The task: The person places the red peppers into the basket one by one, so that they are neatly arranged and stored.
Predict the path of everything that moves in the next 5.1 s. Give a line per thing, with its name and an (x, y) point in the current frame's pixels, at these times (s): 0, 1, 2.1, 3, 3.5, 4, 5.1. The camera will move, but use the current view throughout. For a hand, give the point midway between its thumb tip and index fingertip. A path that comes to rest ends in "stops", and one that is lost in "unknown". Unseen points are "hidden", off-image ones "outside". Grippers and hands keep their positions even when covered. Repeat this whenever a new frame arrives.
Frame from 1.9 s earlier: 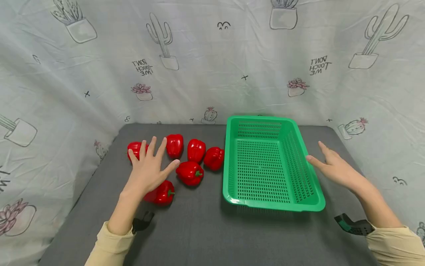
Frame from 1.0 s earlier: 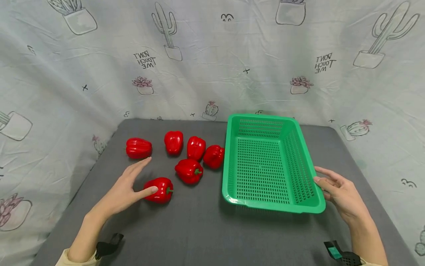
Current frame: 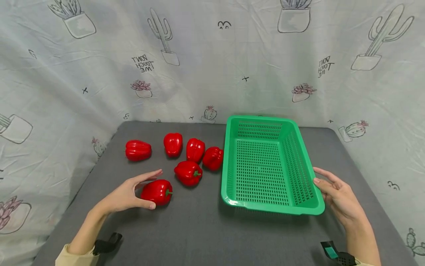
red bell pepper: (157, 192) (157, 190) (240, 138) (280, 132) (278, 137) (278, 140) (277, 142)
left hand: (155, 189) (157, 189) (238, 135) (278, 128) (277, 136) stops

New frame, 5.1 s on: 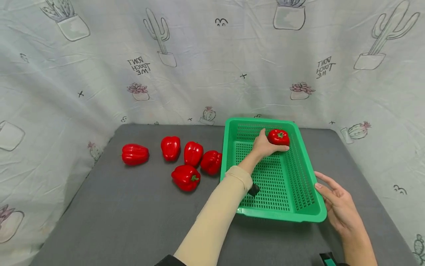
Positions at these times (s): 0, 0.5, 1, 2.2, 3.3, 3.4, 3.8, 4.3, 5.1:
red bell pepper: (186, 177) (186, 177) (186, 177) (185, 177) (184, 177) (183, 176) (181, 171) (181, 170) (184, 169)
left hand: (275, 136) (230, 151) (175, 173) (180, 177) (180, 176) (179, 174) (175, 171) stops

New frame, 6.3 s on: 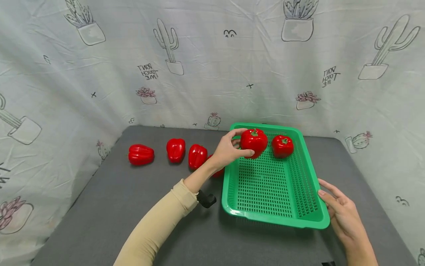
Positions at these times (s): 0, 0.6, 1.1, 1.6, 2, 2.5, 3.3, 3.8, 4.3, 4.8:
red bell pepper: (254, 143) (265, 145) (263, 142) (266, 144) (263, 145) (262, 149) stops
left hand: (249, 140) (262, 144) (259, 141) (261, 143) (259, 143) (259, 147) (261, 145) (255, 138) (199, 143) (157, 154)

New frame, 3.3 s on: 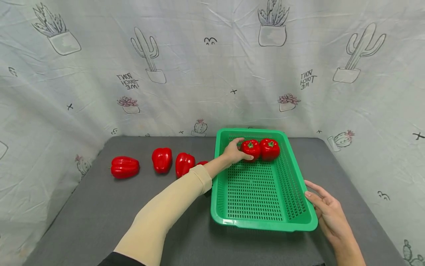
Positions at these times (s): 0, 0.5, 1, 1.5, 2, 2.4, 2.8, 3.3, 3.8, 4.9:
left hand: (248, 147) (241, 141) (185, 150) (142, 163) (103, 163) (106, 166) (110, 167) (114, 168) stops

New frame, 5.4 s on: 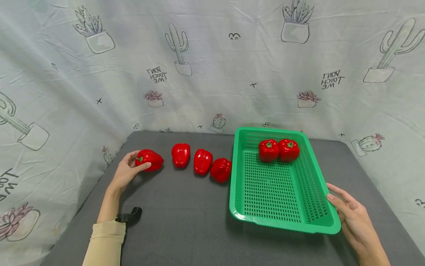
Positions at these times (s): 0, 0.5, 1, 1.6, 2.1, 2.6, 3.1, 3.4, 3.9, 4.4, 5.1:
red bell pepper: (149, 160) (149, 156) (154, 151) (162, 153) (176, 156) (191, 163) (223, 160) (246, 149) (273, 136) (289, 152) (296, 168)
left hand: (140, 158) (142, 153) (146, 148) (157, 149) (171, 153) (188, 159) (219, 156) (245, 145) (271, 132) (289, 147) (295, 164)
right hand: (326, 192) (326, 193) (327, 193) (326, 193) (327, 192) (327, 192) (326, 192) (326, 191) (326, 192) (324, 200) (324, 201)

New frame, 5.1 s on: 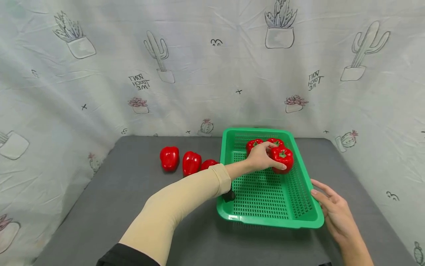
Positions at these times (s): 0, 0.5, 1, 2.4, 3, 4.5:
red bell pepper: (282, 160) (280, 164) (280, 166) (277, 173) stops
left hand: (281, 156) (279, 161) (278, 164) (235, 155) (160, 152) (150, 152)
right hand: (309, 187) (309, 187) (310, 188) (309, 199) stops

